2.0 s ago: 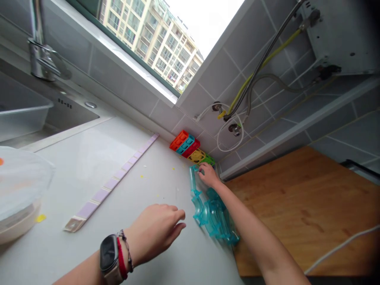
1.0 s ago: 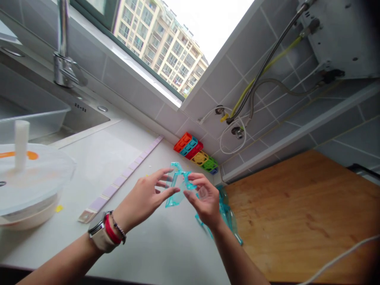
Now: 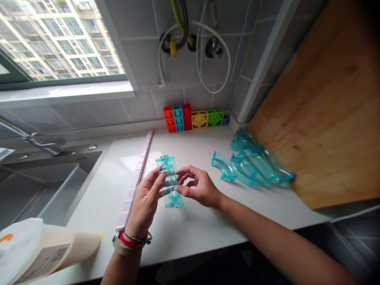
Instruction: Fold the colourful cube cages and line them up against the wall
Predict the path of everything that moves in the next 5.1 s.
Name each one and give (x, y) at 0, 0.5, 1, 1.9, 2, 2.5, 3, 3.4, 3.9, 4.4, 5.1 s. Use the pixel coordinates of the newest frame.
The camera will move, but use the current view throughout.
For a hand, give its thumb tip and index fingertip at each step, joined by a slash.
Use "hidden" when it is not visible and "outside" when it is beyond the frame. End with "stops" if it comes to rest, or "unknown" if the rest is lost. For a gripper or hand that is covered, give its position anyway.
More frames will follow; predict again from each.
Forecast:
clear teal straight track pieces: (170, 182) (170, 178) (170, 180) (180, 169) (181, 162) (219, 138) (221, 142) stops
left hand: (165, 175)/(168, 165) (166, 175)/(167, 163) (168, 176)/(167, 164) (172, 181)/(169, 167) (173, 183)/(172, 170) (175, 189)/(180, 175) (179, 190)/(183, 181) (183, 191)/(181, 198) (187, 192)/(180, 202) (192, 195)/(185, 199) (134, 210)/(128, 198)
right hand: (175, 192)/(176, 176) (177, 183)/(178, 171) (176, 185)/(177, 171) (182, 170)/(187, 157) (184, 159)/(192, 144) (215, 135)/(219, 129) (212, 126)/(219, 126) (224, 187)/(226, 192) (220, 198)/(219, 204) (228, 197)/(226, 202) (234, 191)/(228, 192)

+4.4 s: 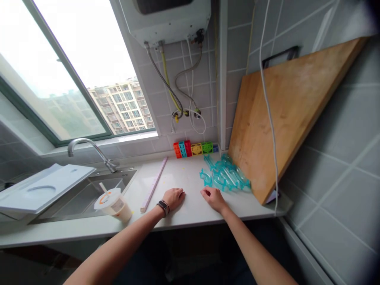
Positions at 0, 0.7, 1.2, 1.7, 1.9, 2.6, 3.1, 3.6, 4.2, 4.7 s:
lilac and white snake puzzle: (155, 183) (155, 183) (154, 214) (202, 244) (211, 255) outside outside outside outside (202, 263)
left hand: (184, 194)/(180, 198) (151, 199)/(148, 194) (143, 255)/(145, 243) outside outside outside outside outside outside outside
right hand: (201, 192)/(202, 197) (204, 188)/(204, 192) (198, 198)/(202, 202) (227, 199)/(221, 193) (240, 222)/(228, 216) outside/(250, 279) outside outside outside outside

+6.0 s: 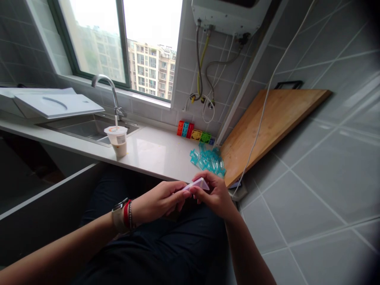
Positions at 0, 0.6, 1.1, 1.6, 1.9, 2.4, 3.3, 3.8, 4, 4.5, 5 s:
lilac and white snake puzzle: (188, 188) (156, 214) (181, 187) (179, 193) (183, 187) (180, 183) (181, 182) (130, 195) (131, 195) (170, 181) (130, 185)
left hand: (192, 192)/(186, 205) (194, 194)/(187, 202) (183, 188)/(177, 193) (187, 206)/(177, 203) (192, 200)/(188, 197) (188, 188)/(185, 189) (189, 187)/(188, 187) (185, 186)/(182, 184) (185, 186)/(180, 186) (182, 185)/(183, 180) (182, 184)/(176, 185)
right hand: (192, 190)/(193, 184) (199, 182)/(200, 178) (183, 186)/(192, 187) (187, 195)/(187, 192) (187, 182)/(192, 186) (202, 176)/(192, 180) (197, 182)/(193, 176) (195, 176)/(194, 185) (195, 178)/(194, 185) (197, 175)/(195, 180) (190, 180)/(190, 182)

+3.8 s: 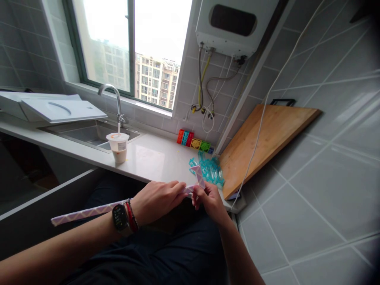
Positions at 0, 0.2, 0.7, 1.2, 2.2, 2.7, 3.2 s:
lilac and white snake puzzle: (129, 204) (130, 204) (169, 191) (130, 193) (182, 186) (140, 218) (159, 206)
left hand: (185, 196)/(182, 194) (184, 196)/(180, 196) (182, 195)/(183, 189) (182, 194)/(176, 195) (183, 190)/(182, 188) (193, 194)/(191, 200) (182, 209)/(182, 198)
right hand: (195, 186)/(194, 195) (195, 188)/(194, 196) (197, 185)/(194, 190) (190, 190)/(190, 192) (189, 187)/(191, 185) (191, 190)/(190, 189) (192, 186)/(195, 193)

